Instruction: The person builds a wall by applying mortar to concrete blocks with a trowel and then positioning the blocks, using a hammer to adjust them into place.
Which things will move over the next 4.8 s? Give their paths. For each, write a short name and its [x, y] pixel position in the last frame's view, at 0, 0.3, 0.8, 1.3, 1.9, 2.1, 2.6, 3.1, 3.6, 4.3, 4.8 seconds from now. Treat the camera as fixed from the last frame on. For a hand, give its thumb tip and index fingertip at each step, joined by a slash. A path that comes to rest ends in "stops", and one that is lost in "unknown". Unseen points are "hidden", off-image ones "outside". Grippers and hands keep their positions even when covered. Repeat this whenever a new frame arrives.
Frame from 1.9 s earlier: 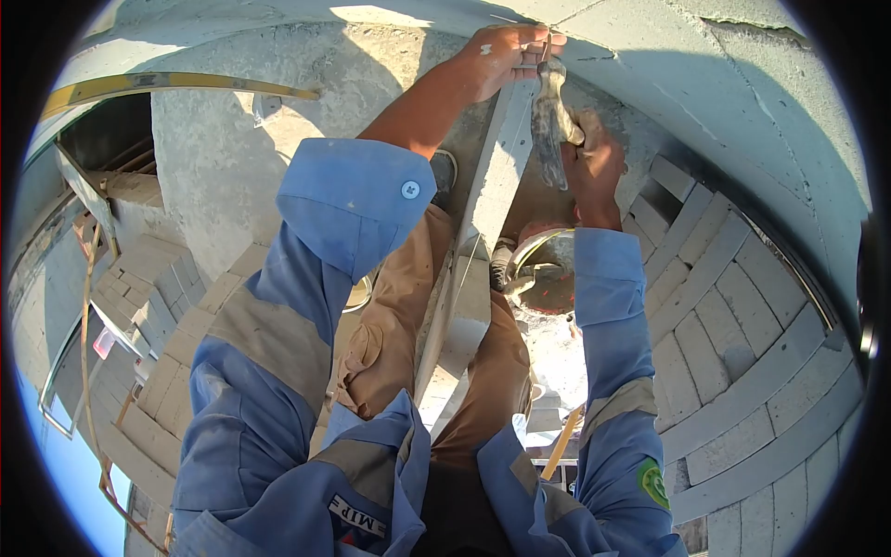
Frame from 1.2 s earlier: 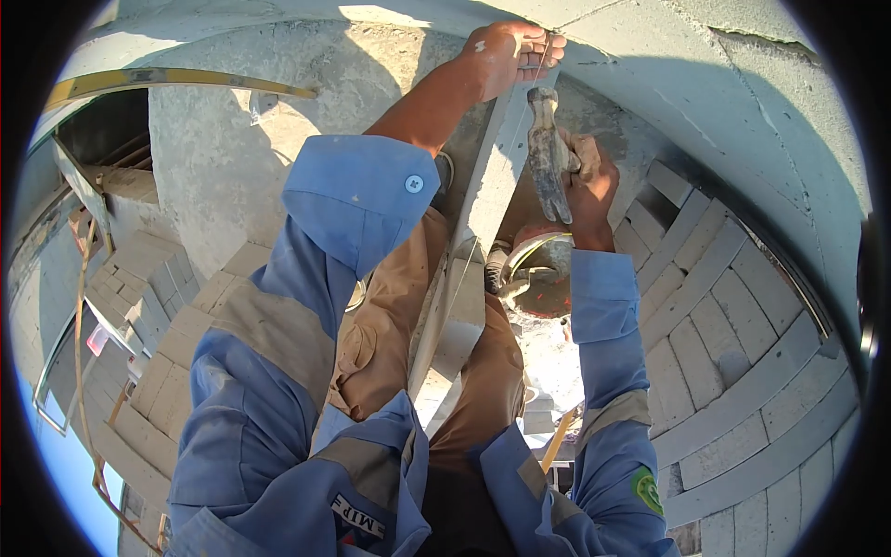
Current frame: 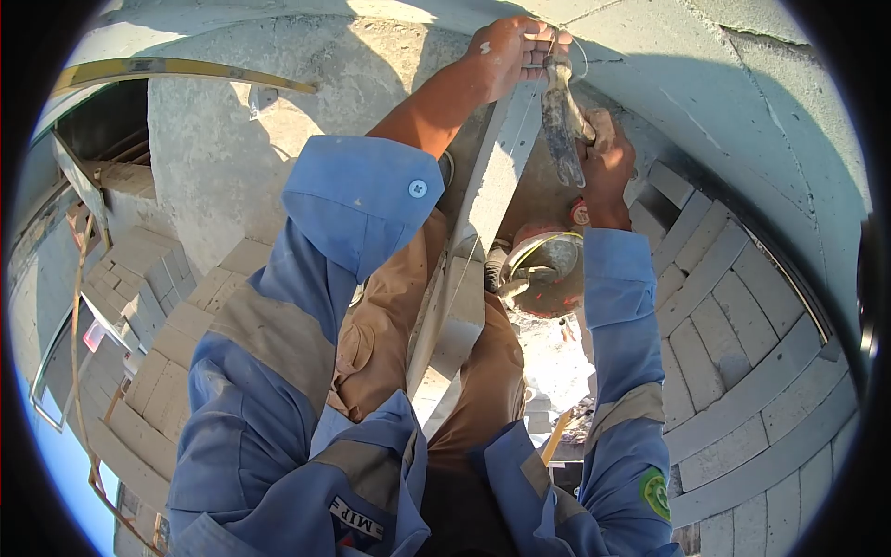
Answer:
claw hammer: [565, 123] [564, 138] [559, 255] [559, 392] [511, 367] [492, 353] [468, 349] [484, 244] [484, 243] [489, 398] [461, 355]
left hand: [541, 23]/[562, 35] [537, 26]/[561, 38] [464, 225]/[466, 223] [415, 294]/[420, 288] [390, 325]/[376, 302] [448, 369]/[431, 333] stops
right hand: [579, 135]/[576, 113] [572, 134]/[573, 109] [542, 277]/[550, 285] [540, 406]/[542, 418] [501, 394]/[506, 393] [491, 388]/[498, 378] [469, 379]/[479, 376] [491, 273]/[501, 274] [490, 280]/[494, 275] [474, 406]/[494, 406] [472, 381]/[480, 379]

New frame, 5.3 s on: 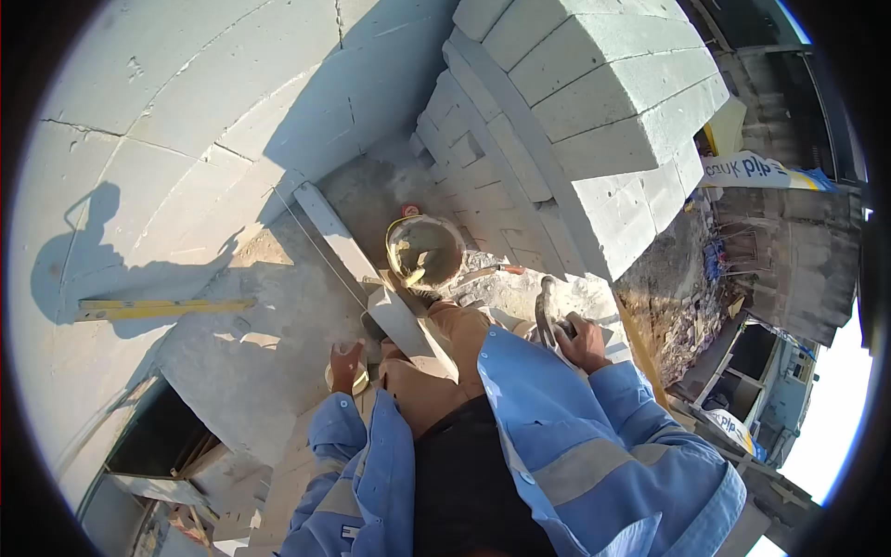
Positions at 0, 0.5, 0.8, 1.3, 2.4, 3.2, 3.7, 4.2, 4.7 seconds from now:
claw hammer: [550, 317] [625, 208] [625, 215] [625, 215] [654, 176] [646, 183] stops
left hand: [365, 344]/[339, 338] [339, 307]/[323, 299] [342, 309]/[329, 294] [336, 284]/[326, 273] [545, 328]/[506, 319] [558, 391]/[551, 394] [591, 386]/[583, 390] [629, 400]/[625, 397] [643, 367]/[643, 363]
right hand: [554, 328]/[565, 326] [614, 276]/[632, 266] [526, 412]/[525, 420] [513, 435]/[516, 432] [684, 186]/[684, 172] [626, 233]/[623, 202] [627, 231]/[624, 200] [612, 212]/[611, 180] [622, 351]/[609, 343]

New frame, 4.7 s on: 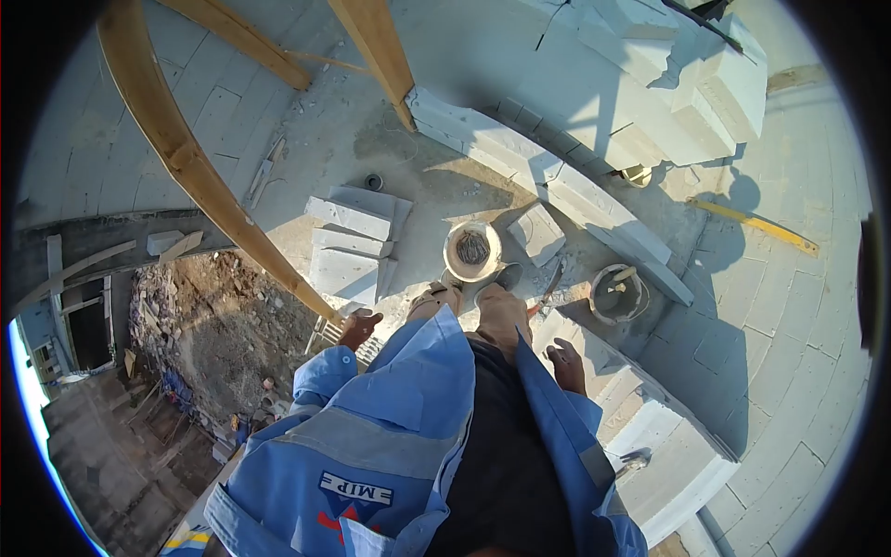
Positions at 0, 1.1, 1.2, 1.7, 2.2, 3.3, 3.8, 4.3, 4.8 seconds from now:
white bucket of nails: [472, 251] [472, 251] [472, 251] [472, 251] [472, 252] [436, 177] stops
narrow cut concrete block: [349, 217] [349, 217] [349, 217] [349, 217] [350, 221] [355, 219] [412, 236] [465, 242] [453, 238]
left hand: [378, 315]/[370, 316] [425, 292]/[404, 288] [418, 300]/[399, 297] [366, 264]/[367, 233] [350, 230]/[363, 211] [350, 226]/[363, 209] [419, 244]/[426, 220] [468, 253]/[463, 230] [461, 246]/[454, 227]
right hand: [554, 350]/[559, 344] [595, 305]/[592, 308] [592, 301]/[588, 305] [497, 326]/[499, 331] [486, 246]/[505, 239] [434, 266]/[441, 264] [514, 323]/[514, 327] [533, 305]/[538, 308] [535, 308]/[541, 310]

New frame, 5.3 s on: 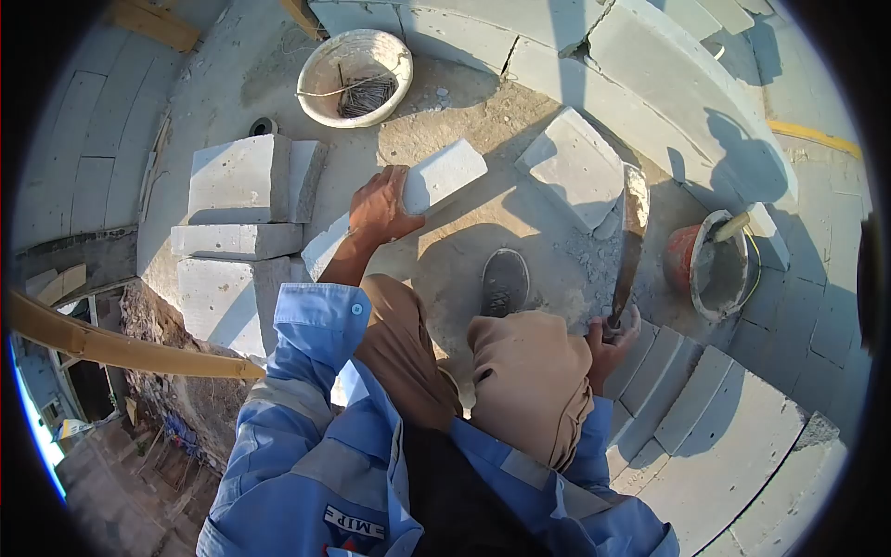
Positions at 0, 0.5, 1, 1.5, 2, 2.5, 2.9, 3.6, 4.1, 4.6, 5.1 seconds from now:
machete: [629, 251] [464, 146] [508, 129] [532, 141] [489, 150] [469, 183] [469, 180] [510, 148] [464, 178] [477, 152] [489, 148]
right hand: [597, 316]/[613, 308] [514, 251]/[530, 241] [520, 243]/[527, 240] [503, 238]/[514, 240] [507, 233]/[514, 237] [495, 240]/[504, 241] [495, 239]/[505, 242] [496, 232]/[503, 235] [487, 236]/[494, 236] [495, 228]/[502, 230] [499, 228]/[504, 231]

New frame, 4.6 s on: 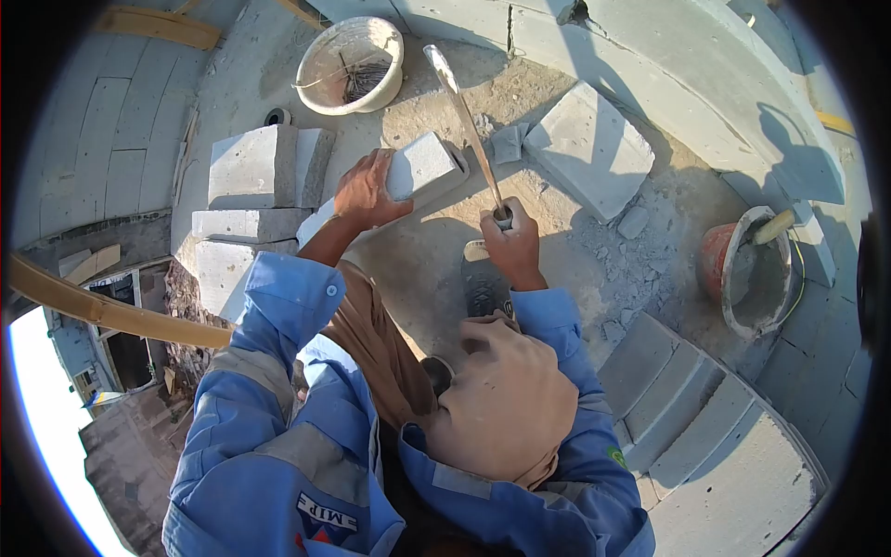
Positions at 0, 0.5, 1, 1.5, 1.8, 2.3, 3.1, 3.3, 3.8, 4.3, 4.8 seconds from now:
machete: [469, 132] [485, 127] [458, 163] [455, 141] [456, 149] [462, 159] [457, 152] [477, 171] [464, 131] [447, 145] [456, 146]

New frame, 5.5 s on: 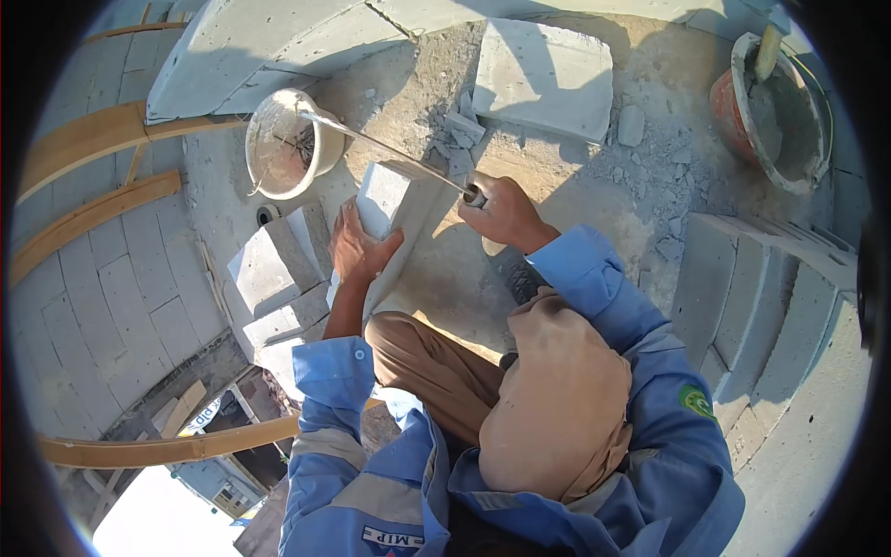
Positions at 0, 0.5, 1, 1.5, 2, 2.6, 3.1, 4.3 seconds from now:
narrow cut concrete block: [380, 227] [379, 229] [366, 236] [365, 240] [371, 233] [376, 228] [381, 229] [364, 243]
machete: [391, 150] [421, 168] [432, 157] [461, 182] [451, 153] [441, 168] [471, 185] [447, 160]
right hand: [466, 210]/[470, 197] [477, 205]/[486, 199] [494, 219]/[505, 216] [506, 219]/[519, 216] [504, 231]/[513, 225] [502, 227]/[511, 216] [518, 228]/[525, 216] [498, 228]/[507, 225]

